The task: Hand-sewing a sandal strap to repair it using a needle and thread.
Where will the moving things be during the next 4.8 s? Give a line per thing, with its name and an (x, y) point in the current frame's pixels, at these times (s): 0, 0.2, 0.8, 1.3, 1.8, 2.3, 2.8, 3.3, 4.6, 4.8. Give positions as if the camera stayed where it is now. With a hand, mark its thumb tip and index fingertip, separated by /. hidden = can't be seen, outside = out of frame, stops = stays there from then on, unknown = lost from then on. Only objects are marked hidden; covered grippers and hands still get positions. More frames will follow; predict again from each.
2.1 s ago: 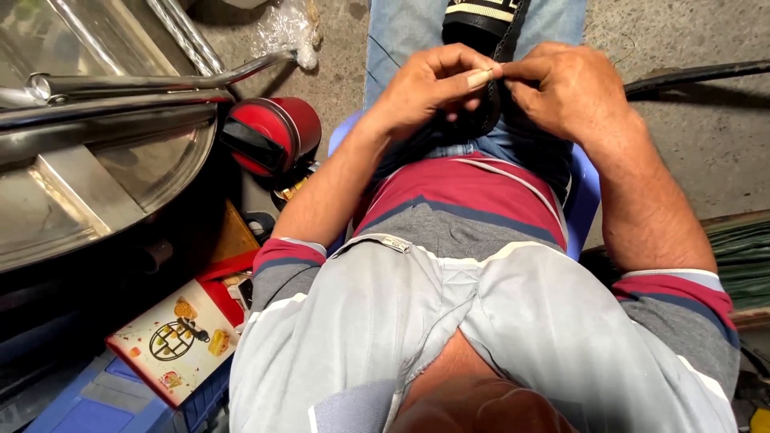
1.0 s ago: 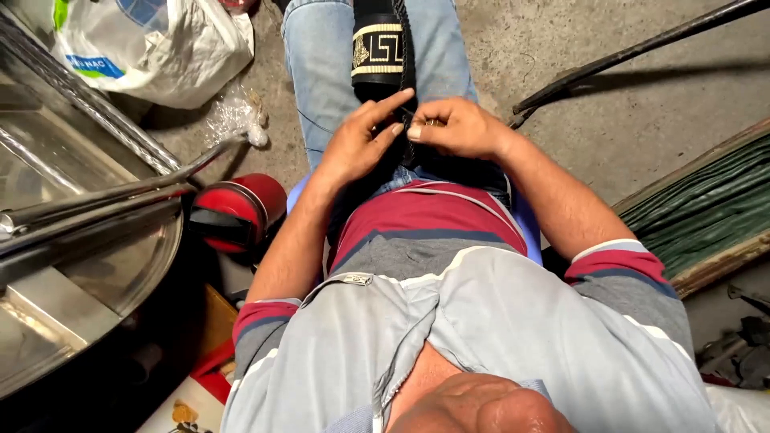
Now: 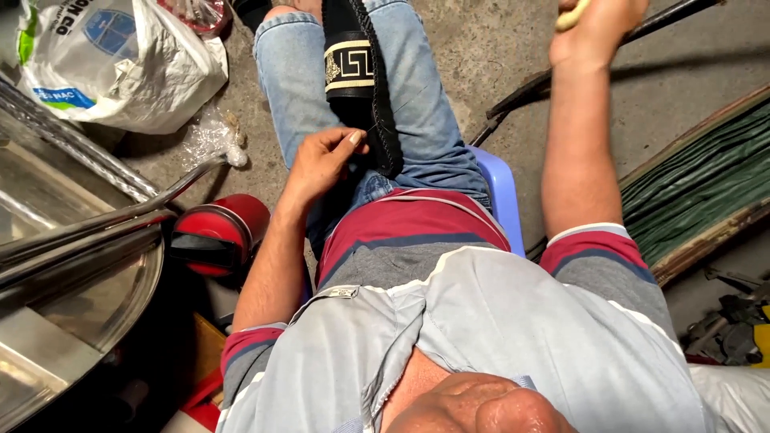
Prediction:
black slide sandal with gold-patterned strap: (359, 82) (354, 83) (365, 112) (360, 104) (352, 97) (361, 109) (359, 104) (353, 100) (354, 101) (353, 87)
sewing awl with yellowish handle: (570, 17) (528, 42) (411, 111) (418, 108) (413, 123) (377, 118) hidden hidden (421, 109) (412, 119)
black sewing thread: (362, 135) (362, 136) (361, 139) (349, 120) (337, 125) (325, 130) (304, 164) (277, 140) (280, 149) (283, 150)
left hand: (358, 133)/(367, 137) (358, 143)/(366, 140) (350, 149)/(362, 147) (362, 149)/(359, 120) (383, 143)/(380, 127) (258, 124)/(250, 108) (377, 131)/(375, 126) (367, 138)/(368, 134) (358, 133)/(366, 112) (360, 135)/(365, 111)
right hand: outside (430, 81)/(425, 63) (399, 120)/(402, 114) (400, 118)/(399, 116) (390, 133)/(392, 124) (410, 117)/(383, 114) (399, 122)/(384, 109) (387, 125)/(376, 116) (401, 121)/(404, 115) (388, 128)/(389, 126)

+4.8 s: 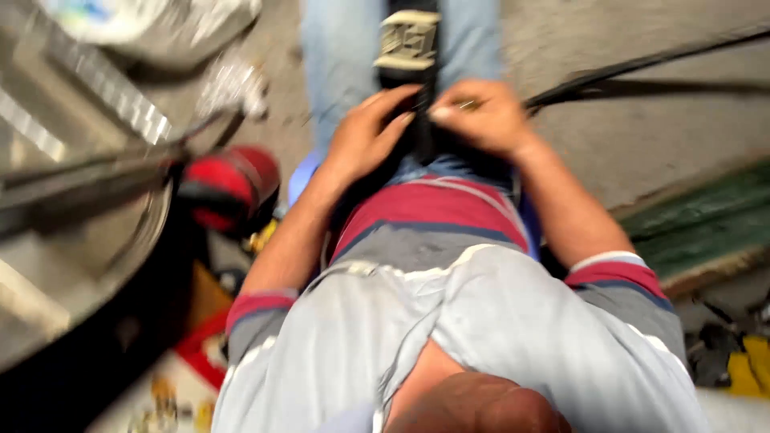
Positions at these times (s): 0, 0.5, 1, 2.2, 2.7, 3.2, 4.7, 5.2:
black slide sandal with gold-patterned strap: (411, 60) (418, 50) (418, 48) (418, 76) (421, 75) (418, 77) (418, 79) (413, 74)
sewing awl with yellowish handle: (466, 106) (463, 115) (463, 80) (478, 98) (455, 98) (430, 98) hidden (471, 83)
black sewing thread: (325, 116) (336, 120) hidden hidden hidden (412, 103) (334, 121) (325, 116)
left hand: (410, 115)/(420, 89) (410, 127)/(413, 98) (403, 106)/(403, 84) (419, 118)/(421, 92) (380, 98)/(390, 104) (384, 113)/(396, 89) (408, 105)/(414, 99) (408, 104)/(431, 77)
right hand: (439, 111)/(440, 108) (434, 125)/(439, 127) (440, 79)/(440, 80) (453, 100)/(449, 99) (466, 99)/(458, 80) (464, 107)/(436, 95) (444, 111)/(434, 96) (506, 97)/(478, 79)

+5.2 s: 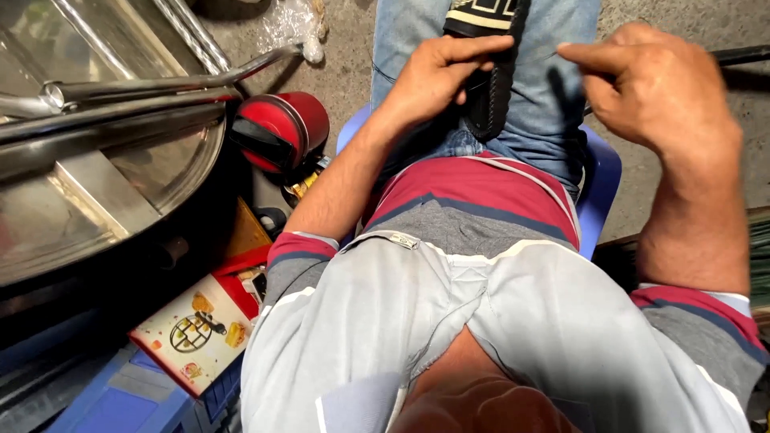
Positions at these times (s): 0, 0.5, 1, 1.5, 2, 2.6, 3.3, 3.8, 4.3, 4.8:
black slide sandal with gold-patterned strap: (488, 34) (492, 39) (497, 13) outside (472, 35) (490, 37) stops
sewing awl with yellowish handle: (555, 52) (549, 80) (541, 82) (530, 84) (745, 18) (549, 49) (559, 66) (531, 62) (501, 58) (504, 51)
black sewing thread: (383, 72) (385, 84) (431, 82) (484, 80) hidden hidden (485, 64) (462, 52) (388, 63) (388, 65)
left hand: (476, 70)/(509, 40) (489, 85)/(491, 52) (503, 74)/(512, 63) (473, 89)/(472, 68) (441, 75)/(451, 69) (467, 118)/(480, 123) (470, 80)/(479, 53) (335, 23)/(335, 24) (487, 76)/(486, 61) (498, 71)/(498, 66)
right hand: (593, 73)/(565, 47) (519, 81)/(523, 81) (513, 65)/(514, 61) (507, 88)/(496, 84) outside (523, 53)/(528, 49) (535, 65)/(521, 55) (546, 68)/(523, 38) (537, 71)/(510, 53) (530, 64)/(512, 47)

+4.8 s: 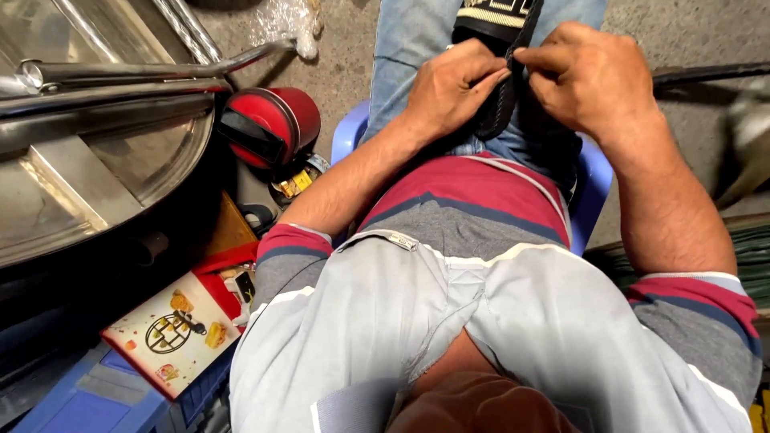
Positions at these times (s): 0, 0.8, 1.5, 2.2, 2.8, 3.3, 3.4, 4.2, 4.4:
black slide sandal with gold-patterned strap: (497, 34) (496, 40) (502, 28) (509, 7) (501, 22) (497, 46) (497, 43) (501, 36) (499, 36)
sewing awl with yellowish handle: (510, 54) (544, 60) (575, 66) (547, 75) hidden hidden hidden (574, 72) (566, 70)
black sewing thread: (395, 61) (481, 77) (392, 66) hidden hidden (488, 69) hidden hidden hidden
left hand: (506, 74)/(505, 69) (475, 68)/(479, 55) (478, 68)/(502, 40) (486, 86)/(508, 40) (473, 71)/(473, 56) (470, 88)/(479, 75) (467, 86)/(480, 76) (490, 73)/(496, 72) (479, 63)/(489, 57)
right hand: (535, 69)/(518, 51) (520, 74)/(512, 58) (541, 74)/(546, 53) (516, 78)/(523, 85) (488, 72)/(489, 65) (709, 10)/outside (547, 59)/(547, 28) (549, 69)/(530, 61) (547, 64)/(529, 57)

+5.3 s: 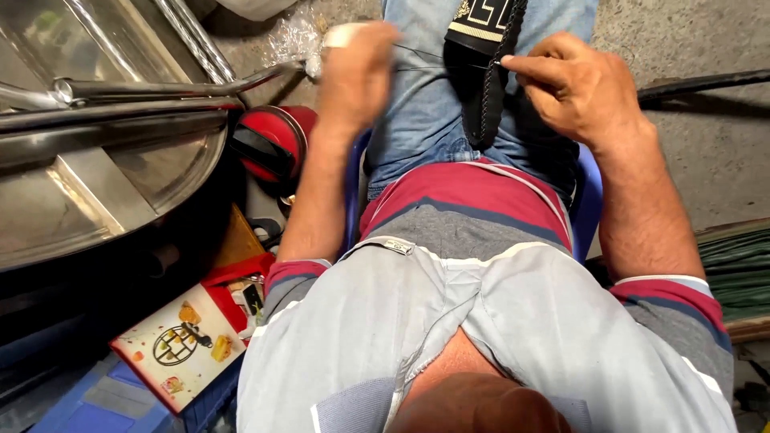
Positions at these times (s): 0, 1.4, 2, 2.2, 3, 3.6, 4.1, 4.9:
sewing awl with yellowish handle: (498, 63) hidden hidden hidden hidden hidden hidden (549, 67)
black sewing thread: (439, 63) (470, 79) (391, 75) (387, 74) (387, 78) (385, 80) (388, 86) (388, 89)
left hand: (384, 51)/(400, 35) (451, 99)/(451, 101) (477, 81)/(481, 75) (479, 67)/(501, 27) (479, 66)/(469, 61) (470, 67)/(464, 7) (485, 63)/(505, 22) (471, 88)/(480, 41)
right hand: (530, 80)/(507, 58) (511, 74)/(506, 58) (512, 71)/(505, 55) (524, 78)/(506, 54) (509, 67)/(507, 56) (509, 68)/(505, 56) (575, 83)/(537, 53) (523, 65)/(527, 75)

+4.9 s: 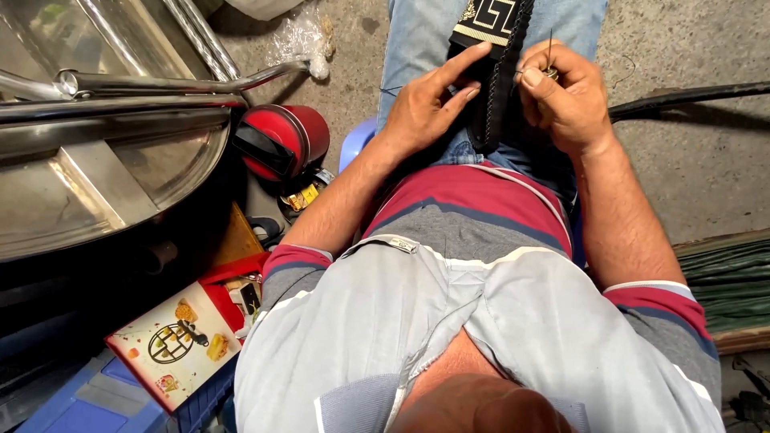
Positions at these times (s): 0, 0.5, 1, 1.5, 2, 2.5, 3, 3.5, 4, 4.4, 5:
sewing awl with yellowish handle: (550, 72) (525, 70) (539, 71) (553, 72) (557, 83) (510, 59) (504, 63) (510, 57) (511, 61) (504, 55) hidden
black sewing thread: (391, 90) (476, 71) (537, 38) (506, 48) (477, 57) (449, 66) (391, 72) (390, 72) (392, 75) (391, 71) (387, 70)
left hand: (473, 92)/(483, 46) (466, 67)/(465, 60) (456, 90)/(467, 80) (467, 98)/(475, 64) (484, 102)/(485, 68) (306, 49)/(309, 54) (479, 79)/(481, 63) (494, 78)/(500, 65) (499, 78)/(505, 66) (493, 75)/(497, 63) (472, 87)/(482, 85)
right hand: (525, 70)/(529, 80) (505, 55)/(506, 56) (614, 28)/outside (530, 68)/(522, 62) (526, 85)/(532, 87) (535, 79)/(520, 51) (539, 77)/(513, 61) (540, 77)/(519, 55) (539, 71)/(518, 55) (529, 66)/(511, 53) (519, 72)/(510, 55)

